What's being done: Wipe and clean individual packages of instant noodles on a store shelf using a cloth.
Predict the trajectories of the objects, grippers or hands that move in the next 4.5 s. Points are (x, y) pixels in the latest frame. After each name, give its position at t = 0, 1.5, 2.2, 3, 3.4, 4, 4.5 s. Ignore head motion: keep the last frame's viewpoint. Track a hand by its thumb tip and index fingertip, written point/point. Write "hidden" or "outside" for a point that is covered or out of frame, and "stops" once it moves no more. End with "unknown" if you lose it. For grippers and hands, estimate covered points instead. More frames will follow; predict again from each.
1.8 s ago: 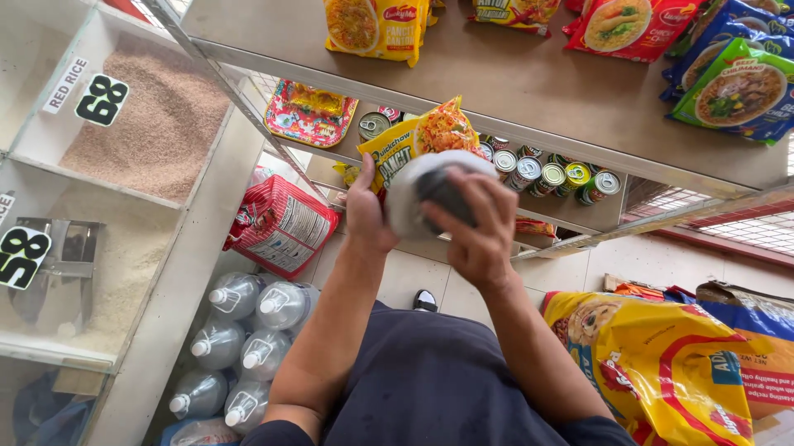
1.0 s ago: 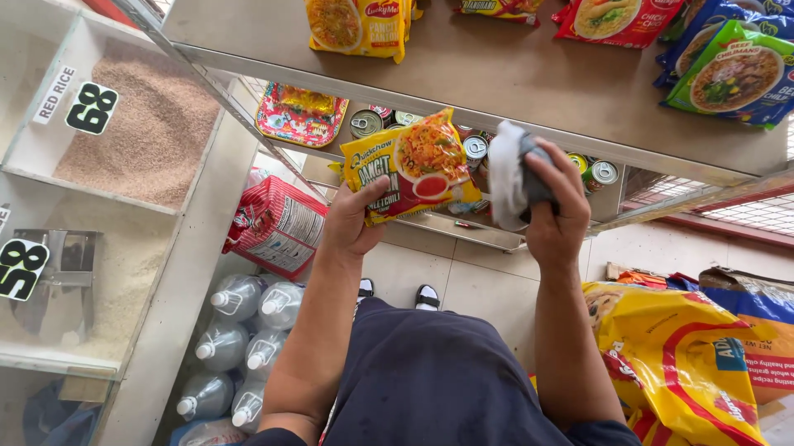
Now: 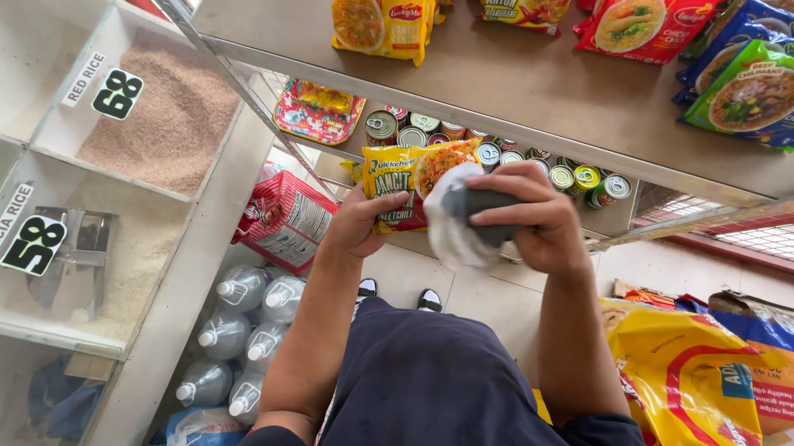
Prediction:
yellow pancit canton noodle packet: (417, 183) (426, 174) (352, 91) (357, 112) (349, 118) (411, 84) (366, 134)
gray and white cloth: (469, 214) (489, 136) (335, 112) (328, 113) (450, 109) (344, 112) (401, 91)
left hand: (404, 204)/(401, 182) (404, 190)/(406, 178) (352, 149)/(352, 121) (352, 163)/(345, 129) (354, 157)/(344, 124) (373, 166)/(362, 126) (373, 160)/(362, 123)
right hand: (509, 211)/(470, 211) (494, 161)/(500, 138) (351, 151)/(324, 124) (351, 136)/(321, 120) (462, 130)/(452, 86) (367, 133)/(340, 108) (424, 113)/(397, 80)

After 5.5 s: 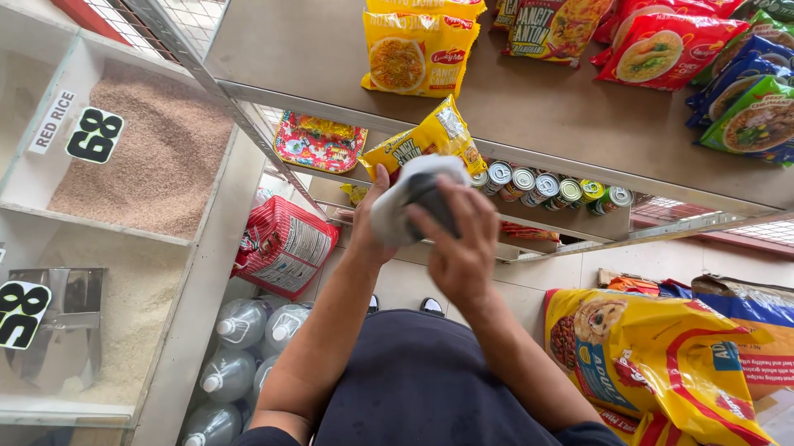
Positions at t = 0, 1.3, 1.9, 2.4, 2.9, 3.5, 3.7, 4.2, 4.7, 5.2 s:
yellow pancit canton noodle packet: (424, 147) (414, 163) (411, 152) (420, 153) (417, 158) (398, 170) (385, 181) (365, 210) (442, 260) (489, 262)
gray and white cloth: (418, 198) (514, 144) (470, 168) (478, 181) (510, 175) (440, 171) (431, 167) (423, 208) (466, 233) (499, 220)
left hand: (374, 168)/(410, 172) (355, 163)/(388, 152) (358, 159)/(394, 153) (364, 164)/(396, 155) (371, 168)/(393, 156) (383, 187)/(384, 175) (374, 195)/(376, 180) (356, 222)/(359, 203) (415, 259)/(427, 244) (470, 268)/(466, 239)
right hand: (437, 222)/(409, 209) (529, 171)/(519, 131) (485, 200)/(457, 177) (487, 210)/(462, 190) (518, 208)/(511, 171) (455, 204)/(438, 177) (450, 199)/(436, 169) (432, 239)/(432, 203) (462, 270)/(470, 242) (506, 268)/(503, 245)

